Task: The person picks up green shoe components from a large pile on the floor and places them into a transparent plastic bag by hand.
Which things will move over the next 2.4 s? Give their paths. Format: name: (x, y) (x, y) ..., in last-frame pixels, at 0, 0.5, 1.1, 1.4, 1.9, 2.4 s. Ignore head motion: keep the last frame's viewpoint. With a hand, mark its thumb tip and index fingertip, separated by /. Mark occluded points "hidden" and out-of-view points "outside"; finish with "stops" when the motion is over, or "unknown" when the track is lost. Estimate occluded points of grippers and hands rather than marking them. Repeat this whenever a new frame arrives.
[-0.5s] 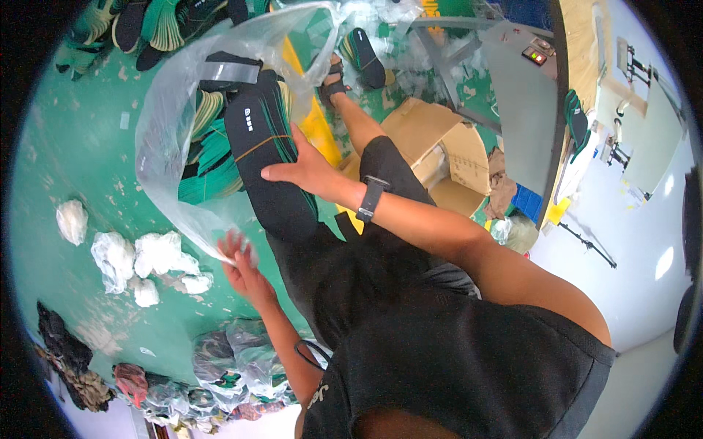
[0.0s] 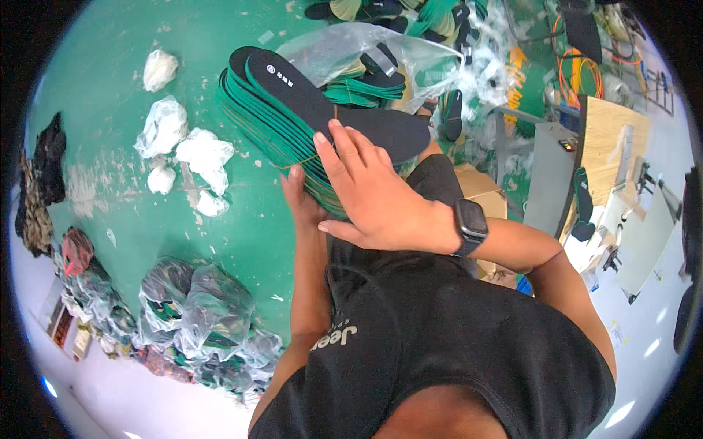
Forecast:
banded stack of black and green insoles: (313, 121) (261, 195) (252, 334) (253, 347) (252, 363) (214, 314)
left hand: (289, 170)/(308, 137) (229, 232)/(255, 158) (249, 366)/(223, 307) (258, 364)/(238, 337) (261, 368)/(259, 360) (304, 409)/(303, 410)
right hand: (333, 217)/(327, 134) (335, 246)/(325, 148) (281, 369)/(253, 306) (264, 365)/(245, 326) (256, 374)/(250, 360) (212, 317)/(211, 305)

